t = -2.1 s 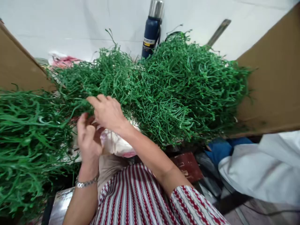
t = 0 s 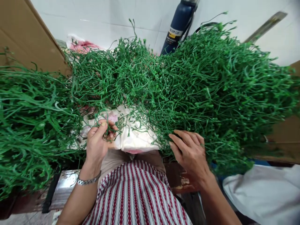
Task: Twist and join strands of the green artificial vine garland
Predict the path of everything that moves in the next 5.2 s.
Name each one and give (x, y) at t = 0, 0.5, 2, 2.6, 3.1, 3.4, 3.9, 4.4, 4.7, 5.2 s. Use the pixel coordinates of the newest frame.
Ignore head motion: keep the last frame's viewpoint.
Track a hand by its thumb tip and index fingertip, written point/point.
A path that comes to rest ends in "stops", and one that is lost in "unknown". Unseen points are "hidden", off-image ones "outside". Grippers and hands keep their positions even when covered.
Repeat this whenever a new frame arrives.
green artificial vine sprig: (110, 130) (108, 130) (117, 148) hidden hidden hidden hidden hidden hidden hidden
green artificial vine strand: hidden hidden hidden (144, 135) (147, 138) (166, 136) (171, 125) (165, 133) (134, 136) (124, 136)
left hand: (107, 122)/(111, 126) (113, 128)/(116, 128) (111, 147)/(110, 136) (110, 126)/(116, 122) (115, 124)/(120, 122) (110, 124)/(113, 116) (111, 128)/(115, 121) (109, 122)/(114, 116) (115, 133)/(125, 117) (122, 142)/(124, 142)
right hand: (173, 142)/(170, 136) (138, 143)/(134, 140) (128, 153)/(128, 152) (157, 146)/(155, 145) (162, 148)/(159, 146) (182, 148)/(181, 147) (187, 141)/(185, 137) (192, 137)/(193, 133) (146, 138)/(139, 134) (127, 136)/(123, 130)

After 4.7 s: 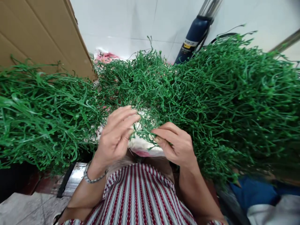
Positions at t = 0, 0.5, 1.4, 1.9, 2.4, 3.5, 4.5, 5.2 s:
green artificial vine strand: (145, 133) (136, 135) (134, 126) (130, 125) (135, 129) (136, 134) (137, 141) (138, 142)
left hand: (130, 128)/(140, 115) (133, 140)/(135, 139) (123, 133)/(123, 130) (118, 131)/(119, 134) (125, 137)/(127, 138) (130, 136)/(134, 137) (132, 140)/(135, 144) (133, 142)/(137, 144)
right hand: (156, 137)/(150, 132) (139, 134)/(136, 129) (145, 138)/(142, 138) (143, 136)/(139, 134) (146, 125)/(143, 122) (139, 138)/(138, 127) (139, 142)/(133, 135) (140, 142)/(135, 137)

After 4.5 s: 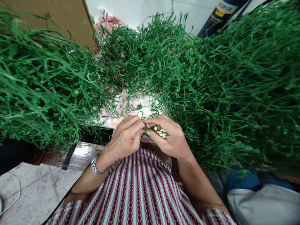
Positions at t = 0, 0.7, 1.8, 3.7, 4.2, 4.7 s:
green artificial vine strand: (148, 129) (148, 130) (144, 144) hidden (145, 120) (144, 116)
left hand: (141, 128)/(144, 132) (142, 130)/(147, 132) (140, 133)/(140, 139) unknown
right hand: (149, 131)/(144, 122) (150, 130)/(145, 125) (169, 138)/(165, 141) (243, 151)/(232, 151) (231, 143)/(241, 133) unknown

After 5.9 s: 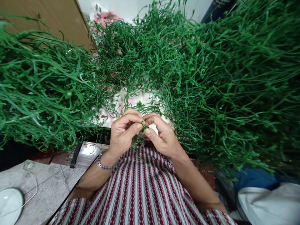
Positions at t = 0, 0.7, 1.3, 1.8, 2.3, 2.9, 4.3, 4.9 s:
green artificial vine strand: (142, 131) (147, 122) (137, 135) (147, 120) (149, 116) (149, 127) (144, 142) (145, 161)
left hand: (143, 124)/(144, 123) (146, 119)/(147, 116) (139, 110)/(134, 117) (146, 103)/(144, 103) (141, 108)/(139, 99) (146, 125)/(144, 121) (145, 147)/(129, 149) (140, 168)/(123, 160)
right hand: (146, 129)/(145, 128) (147, 117)/(148, 117) (143, 135)/(141, 139) (150, 131)/(149, 123) (158, 123)/(156, 124) (154, 130)/(154, 133) (142, 148)/(145, 150) (146, 160)/(147, 164)

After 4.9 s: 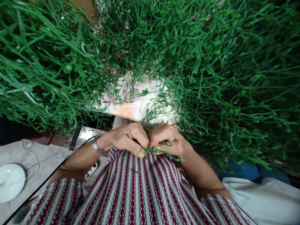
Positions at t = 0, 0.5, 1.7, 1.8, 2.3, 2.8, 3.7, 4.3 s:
green artificial vine strand: (152, 151) (149, 147) (145, 118) (143, 120) (141, 129) (130, 121) (138, 120) (137, 121)
left hand: (147, 158)/(128, 148) (142, 157)/(125, 148) (147, 116)/(150, 114) (144, 115)/(148, 117) (140, 118)/(137, 130) (131, 110)/(126, 122) (140, 111)/(145, 117) (134, 106)/(137, 115)
right hand: (154, 150)/(153, 154) (158, 143)/(156, 147) (144, 124)/(148, 121) (144, 125)/(147, 122) (146, 137)/(145, 139) (161, 139)/(161, 141) (146, 123)/(150, 121) (146, 127)/(149, 131)

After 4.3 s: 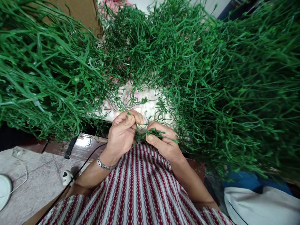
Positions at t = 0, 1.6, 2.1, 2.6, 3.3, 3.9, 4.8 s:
green artificial vine strand: (137, 128) (135, 121) (129, 117) (134, 83) hidden hidden hidden
green artificial vine sprig: hidden (151, 121) (151, 121) (145, 121) (149, 115) (165, 112) (151, 116)
left hand: (135, 114)/(137, 123) (135, 115)/(138, 123) (132, 118)/(135, 127) (94, 86)/(124, 95) (151, 108)/(147, 109) (170, 111)/(170, 115) (153, 118)/(154, 120)
right hand: (146, 135)/(148, 138) (249, 157)/(282, 136) (160, 135)/(156, 129) (157, 123)/(154, 123) (167, 115)/(162, 113) (170, 120)/(169, 113) (166, 124)/(160, 116)

